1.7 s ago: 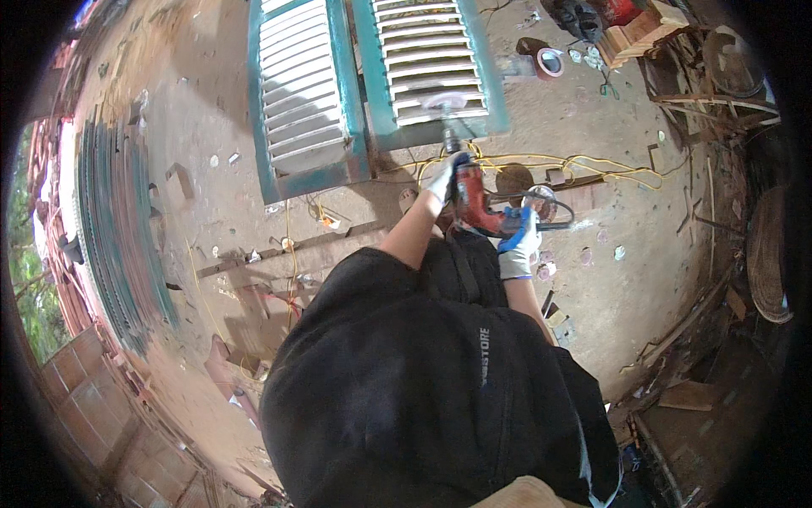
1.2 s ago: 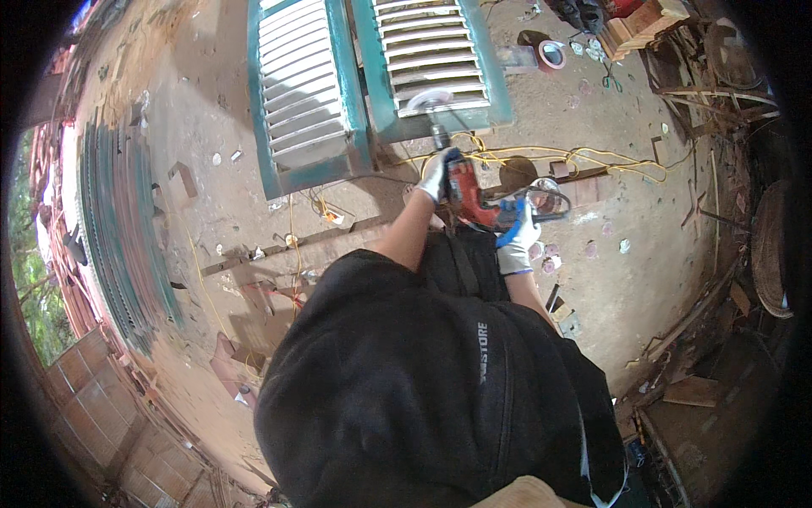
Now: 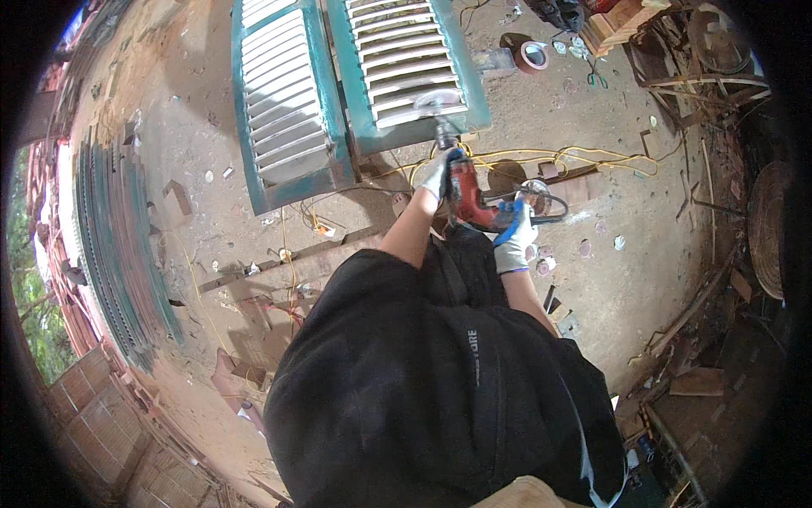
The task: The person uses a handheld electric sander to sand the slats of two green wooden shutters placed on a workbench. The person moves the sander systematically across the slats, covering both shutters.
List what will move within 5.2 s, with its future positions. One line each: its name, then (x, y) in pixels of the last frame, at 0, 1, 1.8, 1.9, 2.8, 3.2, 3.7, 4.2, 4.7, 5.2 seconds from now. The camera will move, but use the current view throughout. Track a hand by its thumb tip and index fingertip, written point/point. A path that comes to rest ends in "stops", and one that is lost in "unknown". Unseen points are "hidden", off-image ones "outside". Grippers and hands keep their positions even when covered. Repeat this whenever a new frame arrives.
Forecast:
red electric drill with sanding disc: (466, 185) (455, 201) (444, 190) (447, 190) (438, 188) (444, 185) (452, 162) (417, 172) (422, 169) (429, 168)
left hand: (456, 148)/(459, 156) (442, 165)/(444, 166) (432, 155)/(435, 155) (439, 153)/(444, 160) (425, 151)/(430, 157) (435, 148)/(441, 155) (448, 123)/(448, 129) (411, 134)/(418, 142) (413, 132)/(419, 140) (416, 133)/(423, 134)
right hand: (520, 201)/(519, 203) (513, 210)/(516, 217) (501, 202)/(500, 204) (506, 204)/(503, 208) (494, 193)/(493, 197) (503, 191)/(501, 193) (514, 180)/(512, 186) (461, 181)/(462, 186) (470, 176)/(470, 182) (482, 179)/(483, 183)

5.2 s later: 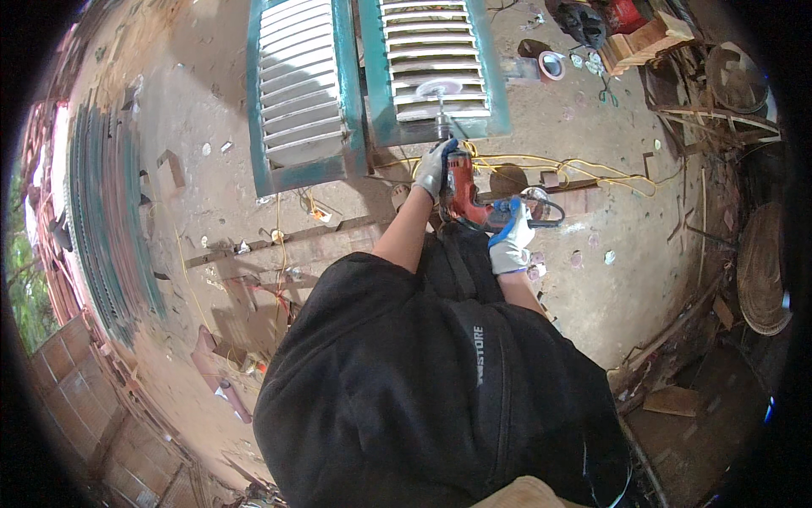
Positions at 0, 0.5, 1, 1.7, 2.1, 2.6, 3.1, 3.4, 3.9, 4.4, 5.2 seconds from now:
red electric drill with sanding disc: (461, 180) (460, 184) (474, 189) (505, 181) (492, 183) (495, 191) (442, 189) (462, 193) (433, 170) (416, 160) (434, 167)
left hand: (449, 142)/(455, 144) (448, 146)/(454, 148) (468, 148)/(471, 153) (510, 139)/(503, 144) (485, 140)/(488, 148) (493, 148)/(498, 159) (428, 145)/(437, 152) (450, 150)/(456, 156) (427, 128)/(430, 137) (404, 117)/(417, 124) (423, 123)/(430, 135)
right hand: (513, 199)/(513, 202) (513, 203)/(514, 207) (527, 206)/(527, 211) (553, 209)/(549, 211) (542, 201)/(540, 207) (545, 209)/(544, 215) (498, 196)/(498, 204) (529, 206)/(521, 212) (499, 175)/(495, 180) (476, 160)/(469, 172) (496, 174)/(488, 182)

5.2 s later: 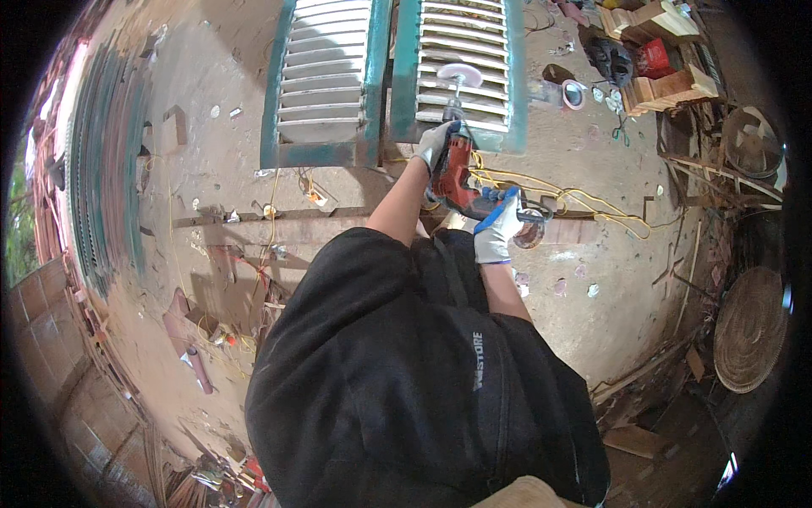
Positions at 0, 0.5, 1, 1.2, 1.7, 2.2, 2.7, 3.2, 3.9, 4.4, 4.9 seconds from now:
red electric drill with sanding disc: (454, 168) (471, 169) (456, 165) (453, 158) (501, 163) (498, 179) (488, 184) (467, 176) (493, 170) (467, 167) (459, 131)
left hand: (451, 122)/(453, 136) (461, 125)/(463, 137) (452, 122)/(450, 130) (444, 116)/(444, 130) (506, 123)/(495, 134) (502, 136)/(491, 145) (494, 138)/(483, 144) (463, 132)/(460, 146) (491, 125)/(483, 143) (461, 119)/(468, 125) (458, 94)/(467, 109)
right hand: (515, 187)/(506, 193) (533, 186)/(524, 193) (520, 180)/(511, 187) (518, 172)/(511, 179) (559, 192)/(551, 198) (555, 209)/(550, 214) (545, 211)/(539, 218) (531, 194)/(523, 202) (556, 194)/(549, 200) (545, 181)/(535, 192) (526, 149)/(516, 156)

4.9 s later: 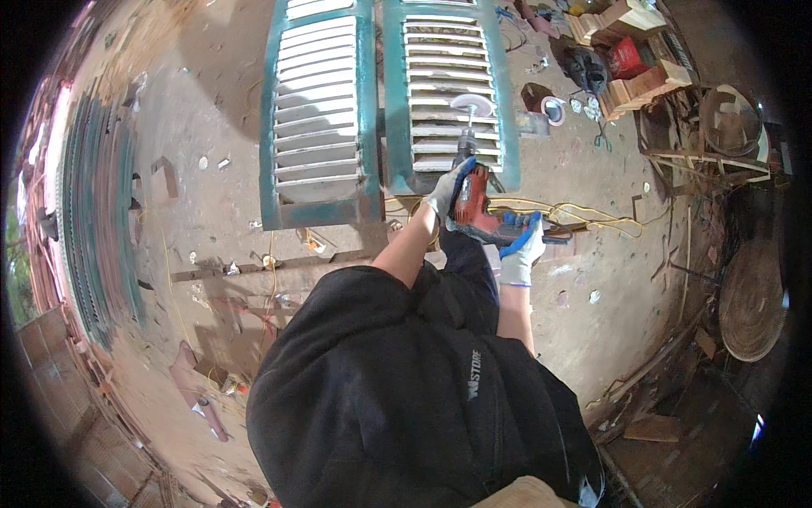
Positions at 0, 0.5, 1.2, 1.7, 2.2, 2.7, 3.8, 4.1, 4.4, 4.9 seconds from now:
red electric drill with sanding disc: (473, 197) (493, 179) (487, 189) (493, 195) (508, 203) (525, 188) (519, 195) (519, 188) (506, 179) (459, 155)
left hand: (469, 159)/(478, 172) (474, 150)/(483, 159) (471, 155)/(481, 162) (477, 157)/(484, 164) (499, 165)/(499, 173) (522, 151)/(524, 163) (516, 156)/(516, 162) (520, 147)/(519, 159) (495, 140)/(500, 148) (447, 117)/(456, 124)
right hand: (537, 210)/(529, 218) (561, 186)/(556, 196) (554, 191)/(548, 202) (560, 209)/(552, 221) (568, 220)/(562, 228) (583, 209)/(575, 213) (584, 213)/(580, 223) (578, 210)/(571, 218) (574, 189)/(568, 196) (532, 163)/(525, 169)

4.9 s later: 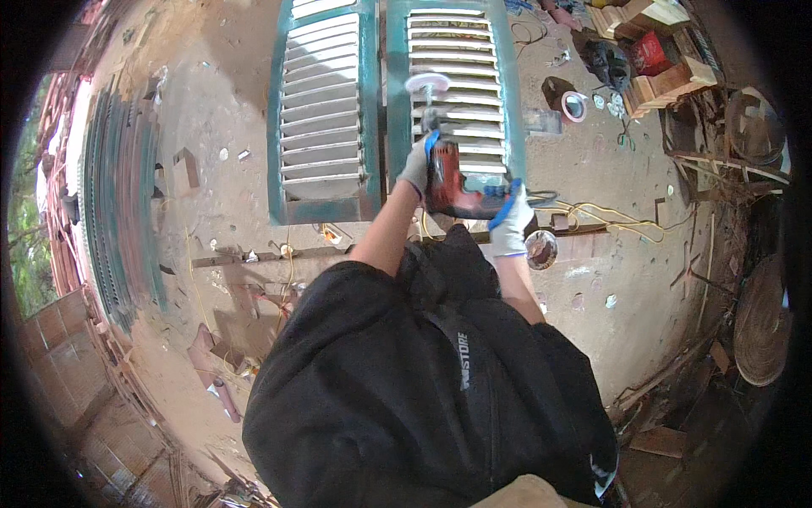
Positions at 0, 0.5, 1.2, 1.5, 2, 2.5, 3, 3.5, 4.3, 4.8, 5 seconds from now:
red electric drill with sanding disc: (445, 174) (454, 187) (465, 193) (465, 196) (503, 187) (514, 183) (520, 199) (493, 197) (508, 180) (465, 150) (490, 162)
left hand: (435, 134)/(444, 141) (444, 142)/(456, 150) (449, 155)/(458, 160) (441, 158)/(454, 163) (492, 145)/(501, 157) (506, 142)/(510, 156) (523, 158)/(518, 165) (488, 154)/(491, 167) (504, 134)/(512, 148) (447, 108)/(459, 117) (480, 120)/(489, 133)
right hand: (519, 182)/(512, 187) (528, 187)/(521, 196) (536, 201)/(530, 205) (537, 199)/(532, 208) (570, 197)/(564, 206) (578, 202)/(570, 208) (582, 225)/(573, 230) (558, 216)/(551, 223) (578, 200)/(567, 205) (537, 154)/(530, 157) (559, 175)/(549, 181)

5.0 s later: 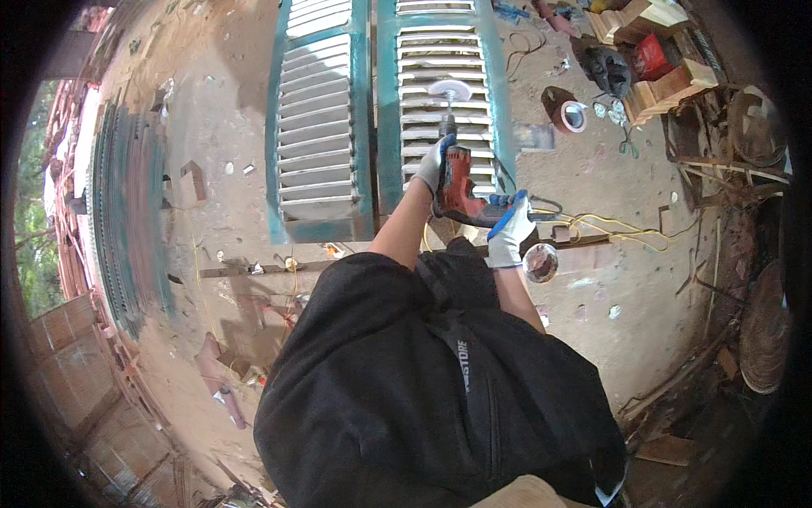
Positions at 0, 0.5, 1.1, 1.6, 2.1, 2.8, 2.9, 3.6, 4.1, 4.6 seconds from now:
red electric drill with sanding disc: (455, 179) (432, 188) (444, 183) (477, 179) (478, 180) (455, 182) (443, 181) (490, 169) (443, 142) (387, 136)
left hand: (448, 136)/(457, 149) (409, 147)/(424, 152) (429, 140)/(443, 149) (466, 139)/(474, 154) (467, 138)/(478, 152) (442, 142)/(447, 159) (423, 140)/(438, 154) (481, 128)/(492, 136) (434, 106)/(441, 114) (381, 101)/(388, 109)
right hand: (525, 191)/(514, 197) (502, 169)/(497, 177) (512, 184)/(504, 194) (545, 191)/(537, 199) (544, 189)/(538, 197) (521, 195)/(512, 206) (510, 185)/(505, 193) (560, 186)/(550, 196) (512, 139)/(507, 148) (452, 131)/(445, 142)

